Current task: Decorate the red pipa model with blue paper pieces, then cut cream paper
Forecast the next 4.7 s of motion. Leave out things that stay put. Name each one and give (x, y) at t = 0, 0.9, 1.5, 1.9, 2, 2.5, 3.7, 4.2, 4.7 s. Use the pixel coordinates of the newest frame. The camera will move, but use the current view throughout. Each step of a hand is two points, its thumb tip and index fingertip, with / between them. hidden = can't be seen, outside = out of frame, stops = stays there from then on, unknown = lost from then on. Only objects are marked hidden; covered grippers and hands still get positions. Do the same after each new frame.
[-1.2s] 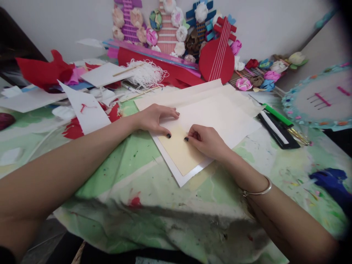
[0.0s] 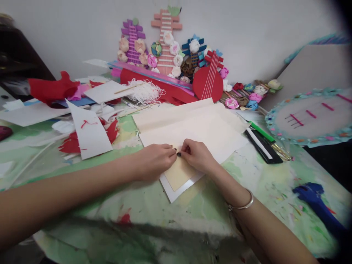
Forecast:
green and black utility knife: (262, 133) (262, 133) (262, 133) (275, 116) (279, 111) (243, 126) (220, 137) (217, 137) (242, 126)
right hand: (182, 153)/(184, 154) (221, 131)/(219, 125) (264, 135)/(262, 135) unknown

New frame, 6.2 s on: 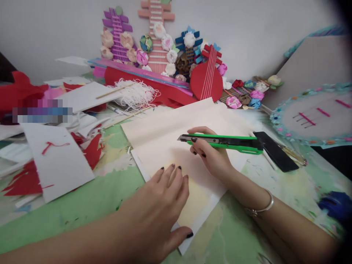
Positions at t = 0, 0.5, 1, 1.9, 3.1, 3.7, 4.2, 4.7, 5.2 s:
green and black utility knife: (223, 142) (222, 149) (221, 153) (222, 156) (224, 156) (225, 156) (225, 157) (226, 158) (252, 151)
right hand: (193, 141)/(191, 137) (185, 151)/(181, 150) (184, 155)/(181, 152) (184, 155)/(181, 153) (185, 156)/(182, 155) (185, 156)/(182, 155) (185, 157)/(183, 155) (185, 158)/(182, 156) (196, 150)/(192, 149)

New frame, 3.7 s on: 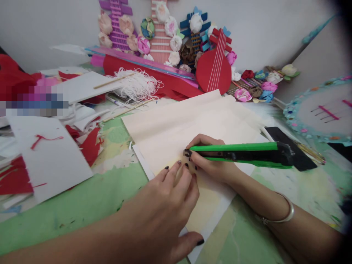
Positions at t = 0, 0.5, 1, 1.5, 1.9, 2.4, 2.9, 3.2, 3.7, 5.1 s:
green and black utility knife: (240, 153) (241, 154) (241, 156) (282, 148) (291, 151) (244, 164) (241, 169) (241, 171) (243, 172) (250, 174)
right hand: (192, 153)/(190, 151) (193, 154)/(190, 152) (192, 154)/(190, 152) (207, 146)/(203, 144) (203, 142)/(200, 140) (196, 153)/(193, 151) (194, 158)/(190, 152) (193, 158)/(189, 152) (193, 158)/(190, 153) (195, 160)/(192, 157)

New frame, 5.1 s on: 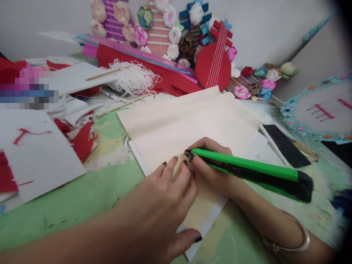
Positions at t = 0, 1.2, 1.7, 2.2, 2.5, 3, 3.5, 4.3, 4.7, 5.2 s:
green and black utility knife: (250, 171) (252, 170) (254, 171) (255, 173) (257, 175) (258, 175) (258, 175) (259, 175) (261, 176) (264, 175)
right hand: (193, 157)/(190, 154) (194, 158)/(191, 155) (195, 159)/(192, 155) (195, 159)/(192, 157) (195, 160)/(193, 157) (196, 160)/(194, 158) (196, 161)/(194, 159) (197, 161)/(195, 160) stops

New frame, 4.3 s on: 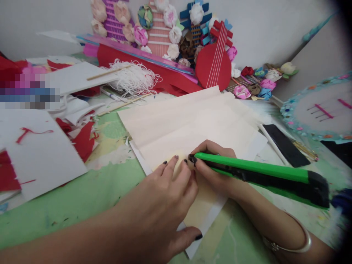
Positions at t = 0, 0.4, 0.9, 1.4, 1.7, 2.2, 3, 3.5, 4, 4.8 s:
green and black utility knife: (259, 174) (260, 175) (263, 174) (265, 176) (264, 175) (265, 175) (265, 189) (260, 191) (260, 193) (264, 193)
right hand: (197, 161)/(195, 159) (197, 161)/(195, 160) (198, 161)/(197, 160) (199, 161)/(197, 161) (199, 162)/(197, 162) (200, 162)/(198, 161) (207, 169)/(202, 159) (204, 169)/(199, 161) (203, 169)/(199, 162) (204, 170)/(200, 165)

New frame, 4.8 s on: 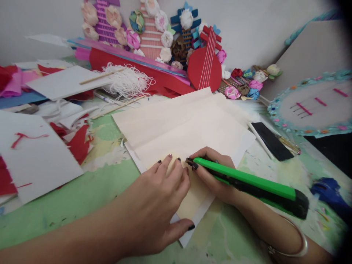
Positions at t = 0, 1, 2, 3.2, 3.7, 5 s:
green and black utility knife: (247, 183) (255, 187) (250, 182) (250, 182) (250, 195) (254, 199)
right hand: (195, 167)/(192, 162) (199, 168)/(195, 165) (201, 169)/(197, 167) (202, 169)/(197, 167) (203, 175)/(198, 171) (206, 179)/(201, 172)

